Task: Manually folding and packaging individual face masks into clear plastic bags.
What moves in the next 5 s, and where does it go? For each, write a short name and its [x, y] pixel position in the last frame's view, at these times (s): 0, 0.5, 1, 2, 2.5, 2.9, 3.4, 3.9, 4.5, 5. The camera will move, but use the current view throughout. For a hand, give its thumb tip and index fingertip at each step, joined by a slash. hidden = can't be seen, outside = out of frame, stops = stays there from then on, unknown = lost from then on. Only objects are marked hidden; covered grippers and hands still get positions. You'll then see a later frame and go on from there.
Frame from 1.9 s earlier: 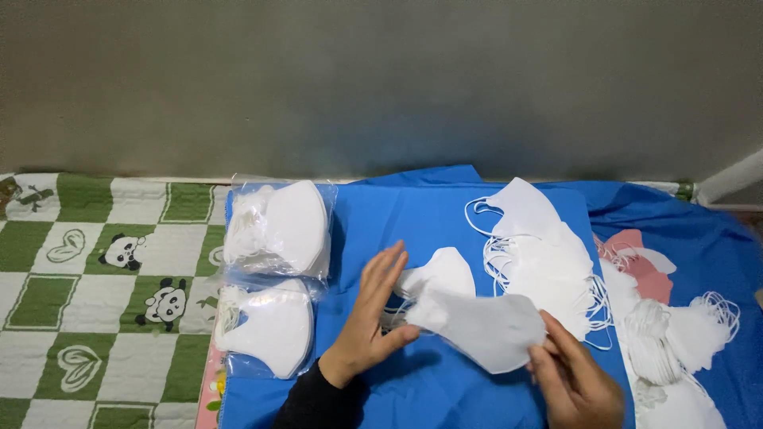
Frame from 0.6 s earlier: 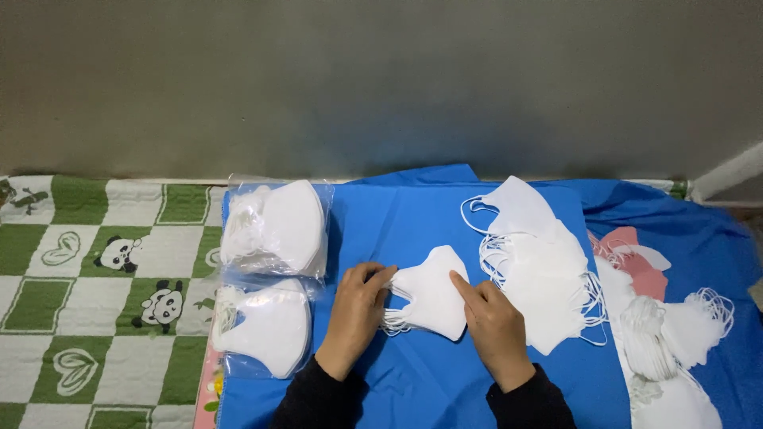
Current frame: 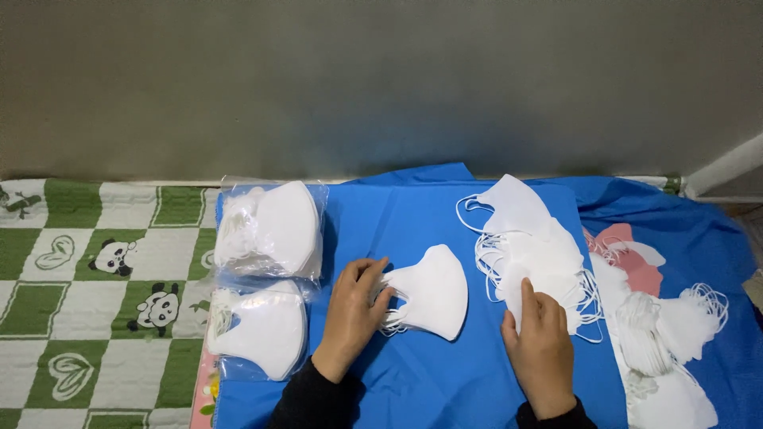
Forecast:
white face mask: [539, 288] [535, 291] [530, 296] [530, 302] [500, 317] [442, 297] [438, 289] stops
left hand: [391, 294]/[386, 262] [391, 293]/[386, 262] [392, 293]/[387, 262] [391, 293]/[387, 263] [415, 307]/[408, 261] [401, 297]/[399, 263] [385, 281]/[384, 270] [384, 286]/[384, 268] stops
right hand: [510, 316]/[525, 280] [529, 321]/[534, 279] [523, 322]/[531, 283] [534, 319]/[537, 307] [542, 335]/[538, 328] [480, 295]/[473, 296] [467, 290]/[474, 264] [462, 291]/[471, 265] [499, 313]/[516, 281] [511, 303]/[524, 271]

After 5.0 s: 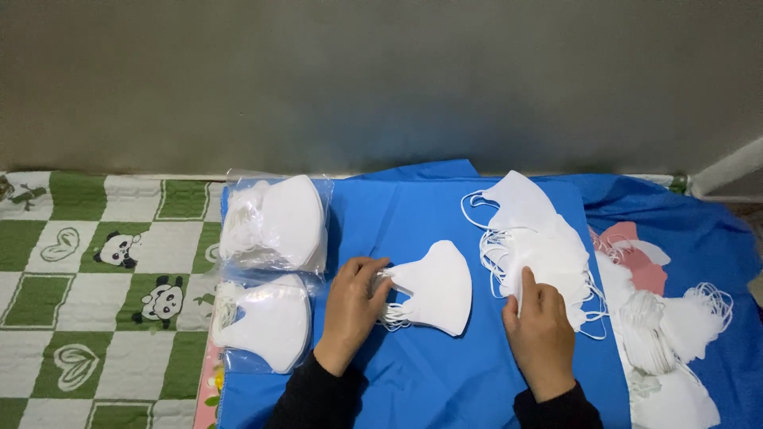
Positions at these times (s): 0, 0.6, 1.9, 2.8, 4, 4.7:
white face mask: [536, 279] [538, 286] [564, 309] [440, 284] [440, 277] [440, 277]
white face mask: hidden hidden hidden [552, 290] [545, 277] [490, 316]
left hand: [390, 284]/[386, 263] [390, 284]/[387, 264] [417, 306]/[416, 261] [393, 279]/[395, 267] [383, 290]/[399, 267] [407, 317]/[407, 247]
right hand: [515, 300]/[528, 268] [530, 308]/[545, 271] [610, 338]/[621, 323] [470, 265]/[468, 244] [525, 308]/[538, 273] [531, 343]/[544, 285]

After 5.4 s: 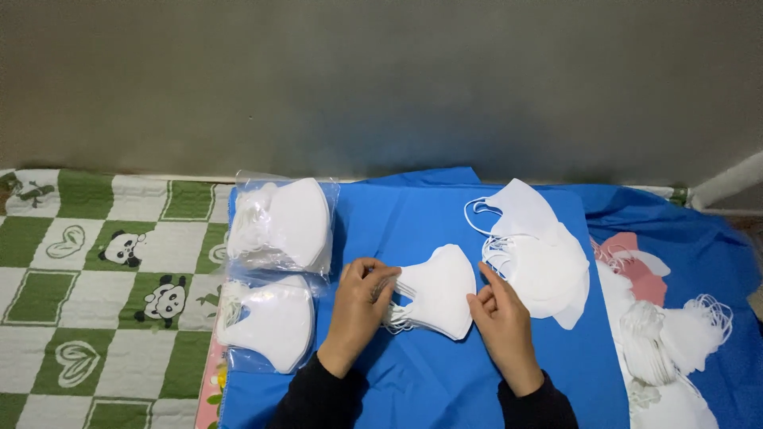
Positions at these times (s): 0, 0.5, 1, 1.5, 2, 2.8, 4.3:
stack of white face masks: [442, 296] [444, 292] [461, 328] [475, 356] [488, 358] [490, 360] [478, 358]
left hand: [393, 287]/[398, 273] [416, 280]/[395, 257] [429, 322]/[425, 301] [447, 360]/[435, 297] [439, 343]/[444, 315] [446, 350]/[447, 320] [445, 347]/[446, 334]
right hand: [471, 301]/[481, 266] [442, 298]/[467, 260] [445, 330]/[481, 272] [454, 361]/[484, 306] [452, 357]/[483, 301] [457, 362]/[491, 312] [457, 374]/[481, 327]

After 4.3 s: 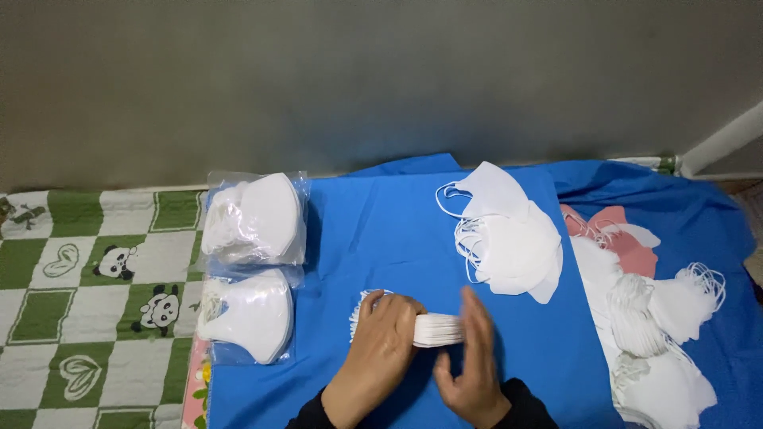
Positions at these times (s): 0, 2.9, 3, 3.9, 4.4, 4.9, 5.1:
stack of white face masks: [433, 330] [423, 319] stops
clear plastic bag: hidden outside [598, 400] [395, 229] [382, 233] stops
left hand: [424, 331]/[423, 317] [401, 342]/[400, 297] [420, 376]/[434, 296] [367, 263]/[357, 251] [367, 278]/[319, 234] [367, 256]/[369, 232] [366, 261]/[367, 240]
right hand: [443, 358]/[460, 309] [752, 390]/[732, 387] [675, 369]/[657, 368] [497, 239]/[517, 204] [444, 335]/[477, 284] [437, 336]/[460, 289] [438, 335]/[456, 299]

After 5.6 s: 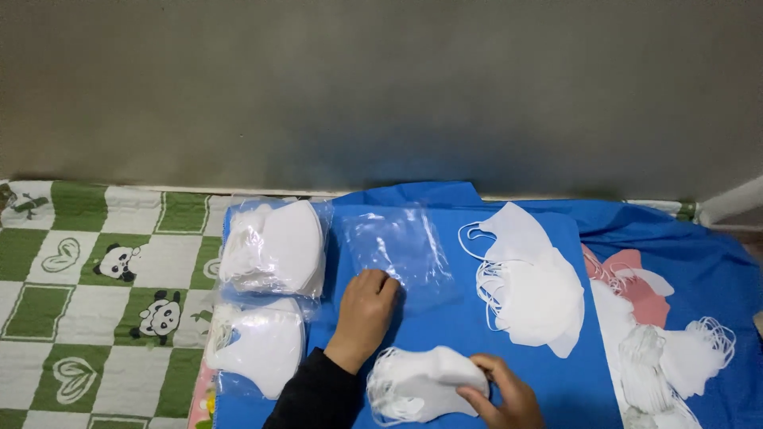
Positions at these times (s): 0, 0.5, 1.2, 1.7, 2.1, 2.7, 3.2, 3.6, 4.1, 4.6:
stack of white face masks: [436, 381] [428, 327] [426, 327] [424, 324] [422, 317] [431, 296] [431, 284] [431, 278] [427, 267] [434, 279]
left hand: [395, 291]/[394, 286] [400, 301]/[401, 299] [401, 295]/[399, 290] [393, 302]/[398, 290] [375, 301]/[377, 289] [380, 301]/[378, 294] [378, 306]/[379, 290] [380, 303]/[376, 295] [384, 308]/[382, 299] [392, 320]/[389, 304]
right hand: [460, 395]/[469, 365] [439, 322]/[442, 299] [436, 330]/[426, 305] [426, 391]/[419, 319] [437, 361]/[417, 314] [434, 334]/[421, 291] [428, 324]/[407, 283] [426, 316]/[408, 278] [421, 302]/[407, 261] [422, 315]/[425, 274]

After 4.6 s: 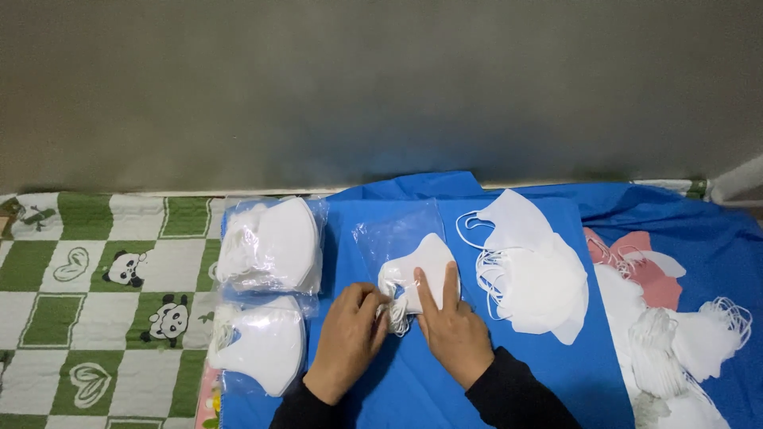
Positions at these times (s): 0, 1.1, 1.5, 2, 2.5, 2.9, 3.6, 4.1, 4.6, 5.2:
stack of white face masks: [424, 273] [423, 273] [425, 275] [425, 270] [427, 259] [426, 261] [421, 254] stops
clear plastic bag: [405, 255] [405, 256] [406, 257] [408, 257] [414, 262] stops
left hand: [390, 316]/[386, 300] [414, 313]/[417, 281] [410, 310]/[413, 282] [414, 305]/[418, 285] [411, 308]/[416, 287] [394, 316]/[397, 299] [381, 299]/[379, 277] [414, 290]/[410, 256] [400, 295]/[413, 267] [422, 281]/[434, 247]
right hand: [422, 310]/[423, 268] [423, 313]/[429, 275] [421, 354]/[414, 327] [413, 358]/[408, 331] [416, 360]/[408, 334] [416, 363]/[404, 330] [417, 361]/[403, 327] [417, 360]/[404, 330] stops

